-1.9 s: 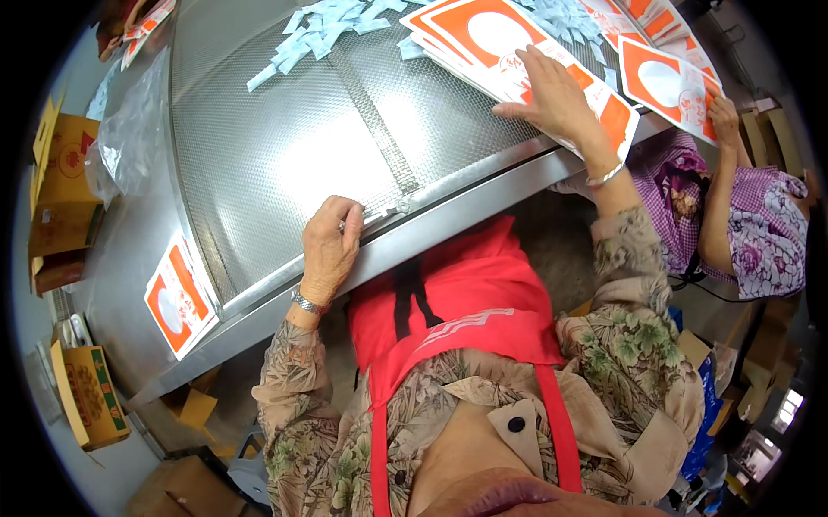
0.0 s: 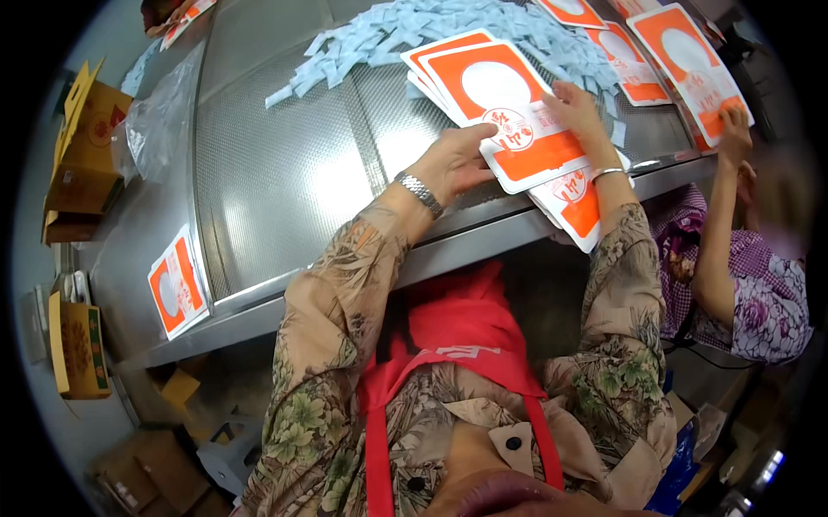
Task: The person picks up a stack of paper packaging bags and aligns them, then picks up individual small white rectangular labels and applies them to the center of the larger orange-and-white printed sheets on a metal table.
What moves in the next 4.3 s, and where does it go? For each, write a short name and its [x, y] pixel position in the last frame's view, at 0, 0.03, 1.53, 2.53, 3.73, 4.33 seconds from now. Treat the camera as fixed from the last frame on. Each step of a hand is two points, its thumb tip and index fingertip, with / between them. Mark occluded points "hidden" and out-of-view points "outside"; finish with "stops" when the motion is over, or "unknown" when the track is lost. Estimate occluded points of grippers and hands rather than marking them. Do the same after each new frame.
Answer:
stack of orange-and-white packaging bags: [505, 110] [506, 114] [400, 56] [351, 31] [333, 208] [314, 154]
left hand: [497, 126]/[500, 127] [501, 128]/[503, 128] [337, 43]/[334, 27] [316, 84]/[310, 70] [273, 227]/[266, 208] [264, 182]/[237, 156]
right hand: [544, 102]/[553, 89] [544, 98]/[553, 88] [561, 149]/[483, 83] [457, 113]/[426, 66] [424, 170]/[417, 135] [377, 142]/[378, 112]

